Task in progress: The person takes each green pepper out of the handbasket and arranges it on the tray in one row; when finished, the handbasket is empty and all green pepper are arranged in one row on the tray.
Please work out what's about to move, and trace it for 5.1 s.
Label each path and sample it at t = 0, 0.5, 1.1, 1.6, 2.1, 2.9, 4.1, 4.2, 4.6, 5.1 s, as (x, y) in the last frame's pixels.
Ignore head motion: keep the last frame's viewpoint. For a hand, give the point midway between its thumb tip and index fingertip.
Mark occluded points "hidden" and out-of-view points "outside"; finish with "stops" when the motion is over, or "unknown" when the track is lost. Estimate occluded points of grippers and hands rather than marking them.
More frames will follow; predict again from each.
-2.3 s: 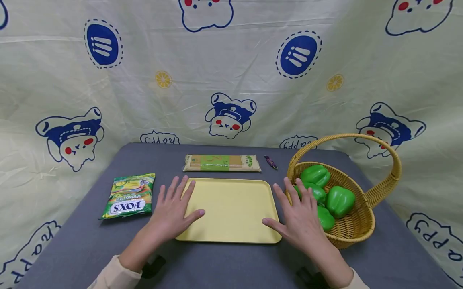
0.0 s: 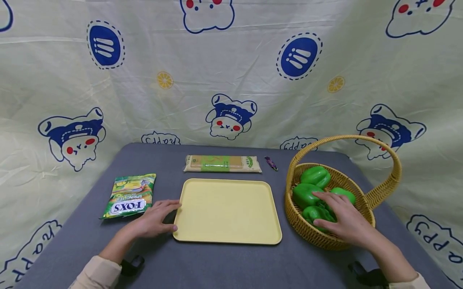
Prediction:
green bell pepper: (315, 217) (315, 216) (316, 218) (315, 217) (315, 217) (319, 203) (288, 194) (284, 194) (270, 194) (250, 195)
right hand: (319, 205) (319, 211) (318, 216) (319, 214) (319, 213) (328, 197) (299, 188) (296, 188) (282, 188) (262, 190)

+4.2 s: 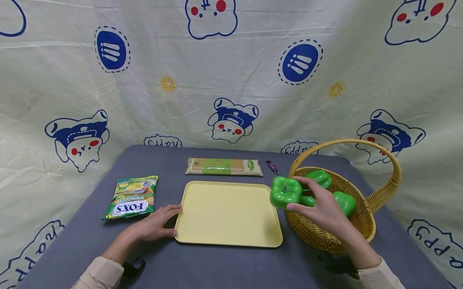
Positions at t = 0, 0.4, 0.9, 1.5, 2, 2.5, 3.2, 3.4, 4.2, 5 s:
green bell pepper: (286, 193) (273, 193) (253, 195) (231, 198) (216, 203) (206, 207) (197, 204) (195, 204) (191, 206) (191, 206)
right hand: (297, 191) (284, 190) (263, 192) (242, 195) (226, 200) (218, 201) (208, 199) (207, 198) (204, 199) (220, 193)

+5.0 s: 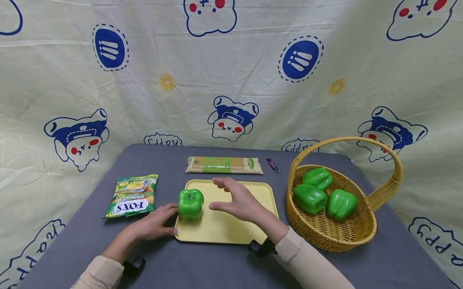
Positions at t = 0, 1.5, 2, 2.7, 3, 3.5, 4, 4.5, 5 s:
right hand: (219, 192) (287, 190) (307, 189) (316, 190) (316, 192) (315, 193) (314, 195) (312, 198) (312, 198)

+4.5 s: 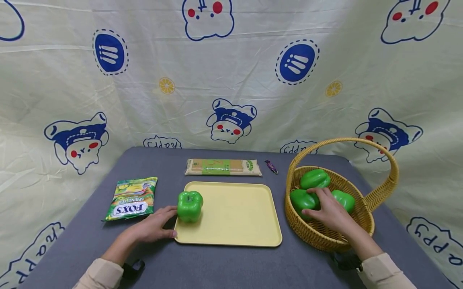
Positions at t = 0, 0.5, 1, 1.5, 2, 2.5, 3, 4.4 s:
green bell pepper: (304, 202) (304, 202) (304, 203) (307, 204) (309, 207) (307, 205) (307, 203) (278, 196)
right hand: (310, 198) (310, 199) (314, 198) (316, 198) (316, 201) (313, 200) (314, 197) (287, 193)

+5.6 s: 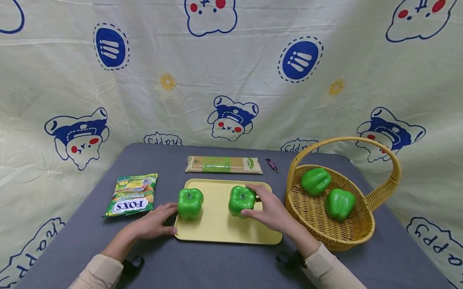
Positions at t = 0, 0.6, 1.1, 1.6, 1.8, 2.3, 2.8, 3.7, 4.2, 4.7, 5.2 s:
green bell pepper: (242, 201) (230, 203) (222, 205) (217, 204) stops
right hand: (251, 197) (239, 199) (232, 200) (227, 198) (226, 198) (225, 198) (227, 196) (251, 187) (272, 182) (299, 175) (321, 172)

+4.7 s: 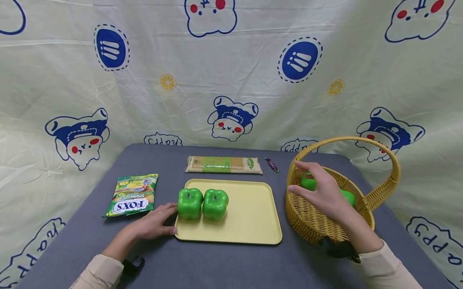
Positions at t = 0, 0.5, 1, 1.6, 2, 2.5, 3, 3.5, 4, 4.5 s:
green bell pepper: (347, 199) (347, 199) (347, 199) (347, 199) (339, 204) (339, 204) (336, 204) (332, 210) (330, 216) (330, 216)
right hand: (298, 175) (321, 171) (337, 167) (341, 176) (344, 183) (342, 190) (338, 193) (332, 196) (324, 201) (328, 201)

